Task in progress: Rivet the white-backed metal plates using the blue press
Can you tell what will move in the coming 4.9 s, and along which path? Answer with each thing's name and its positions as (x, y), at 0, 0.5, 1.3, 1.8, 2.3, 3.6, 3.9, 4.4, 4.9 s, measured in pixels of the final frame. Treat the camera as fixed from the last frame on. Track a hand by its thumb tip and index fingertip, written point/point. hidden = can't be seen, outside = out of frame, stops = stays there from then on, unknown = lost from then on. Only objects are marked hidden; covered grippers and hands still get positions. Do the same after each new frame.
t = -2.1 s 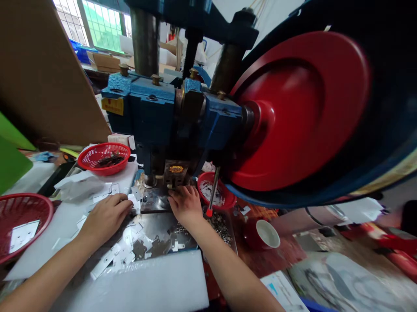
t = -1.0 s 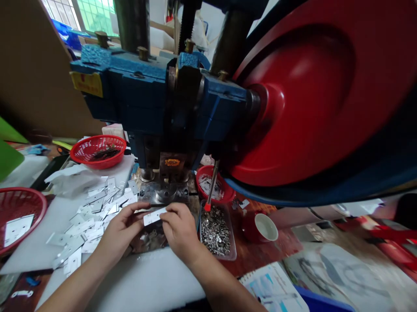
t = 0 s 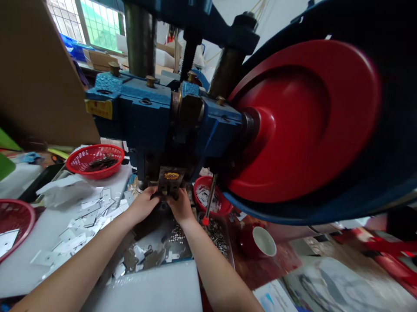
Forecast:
white-backed rectangular metal plate: hidden hidden hidden hidden hidden (158, 213) (166, 198) (164, 196) hidden
left hand: (160, 196)/(165, 191) (145, 219)/(148, 218) (147, 252)/(147, 249) (144, 241)/(147, 238) (139, 227)/(141, 223) (153, 212)/(155, 211) (159, 194)/(160, 195) (158, 194)/(159, 190) (138, 201)/(139, 195)
right hand: (168, 198)/(167, 191) (177, 214)/(172, 212) (182, 217)/(178, 212) (180, 214)/(177, 216) (164, 199)/(162, 197) (166, 213)/(160, 211) (176, 202)/(167, 197) (170, 204)/(162, 199) (209, 212)/(196, 208)

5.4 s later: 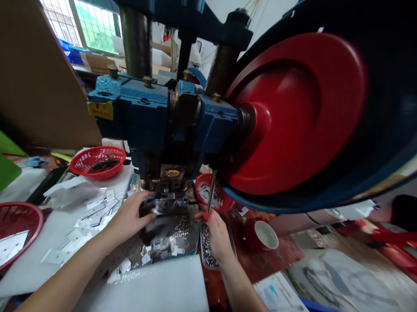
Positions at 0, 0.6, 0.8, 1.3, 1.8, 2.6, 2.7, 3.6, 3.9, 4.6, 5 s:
white-backed rectangular metal plate: hidden hidden hidden hidden hidden (125, 210) (124, 213) (140, 229) (147, 228) (166, 200) (165, 194)
left hand: (152, 212)/(152, 195) (146, 205)/(155, 190) (135, 206)/(138, 191) (122, 221)/(121, 211) (134, 203)/(135, 188) (128, 210)/(128, 202) (127, 212)/(129, 209) (136, 226)/(143, 221) (137, 217)/(150, 220) (163, 199)/(162, 199) (161, 194)/(166, 187)
right hand: (209, 213)/(199, 208) (209, 213)/(198, 212) (208, 212)/(199, 209) (203, 206)/(197, 202) (182, 191)/(181, 192) (183, 220)/(180, 221) (184, 220)/(181, 221) (174, 200)/(166, 194) (157, 224)/(153, 210) (172, 200)/(170, 198) (170, 196)/(169, 189)

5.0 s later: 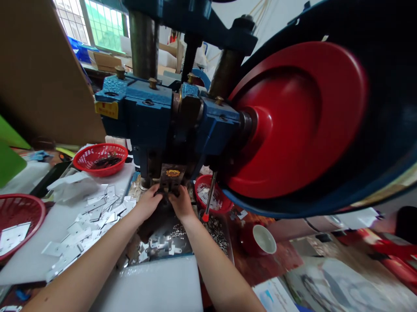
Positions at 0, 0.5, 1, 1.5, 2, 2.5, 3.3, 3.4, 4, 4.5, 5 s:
left hand: (161, 193)/(166, 186) (155, 198)/(156, 189) (149, 252)/(155, 241) (132, 238)/(136, 228) (134, 234)/(136, 222) (136, 235)/(140, 225) (129, 227)/(128, 226) (130, 227)/(131, 222) (139, 228)/(141, 221) (100, 225)/(102, 224) unknown
right hand: (170, 195)/(169, 188) (180, 205)/(177, 203) (170, 265)/(164, 263) (158, 263)/(152, 262) (152, 267)/(146, 268) stops

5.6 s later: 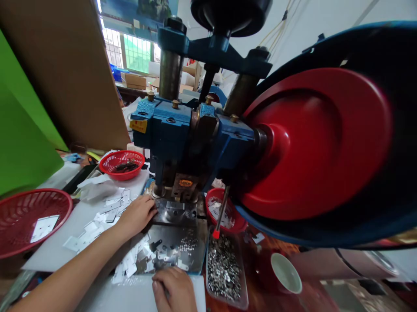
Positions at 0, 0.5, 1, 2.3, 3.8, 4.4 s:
right hand: (156, 281)/(153, 283) (156, 283)/(153, 283) (157, 283)/(153, 283) (156, 282)/(151, 284) (190, 224)/(184, 221) (192, 225)/(187, 223)

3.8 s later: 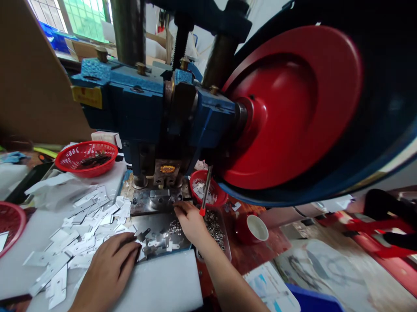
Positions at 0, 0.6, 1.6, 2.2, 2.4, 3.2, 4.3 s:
left hand: (134, 254)/(139, 245) (134, 248)/(137, 240) (142, 234)/(141, 229) (137, 213)/(139, 213) (137, 209)/(140, 206) (143, 205)/(143, 200) (155, 190)/(156, 189)
right hand: (176, 208)/(171, 206) (179, 208)/(174, 207) (172, 193)/(168, 193) (161, 200)/(158, 196) (163, 202)/(159, 197) (160, 196)/(158, 194) (163, 197)/(161, 193)

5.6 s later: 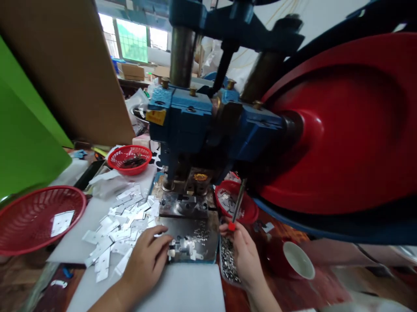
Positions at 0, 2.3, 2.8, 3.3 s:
right hand: (234, 228)/(224, 223) (239, 244)/(235, 234) outside outside

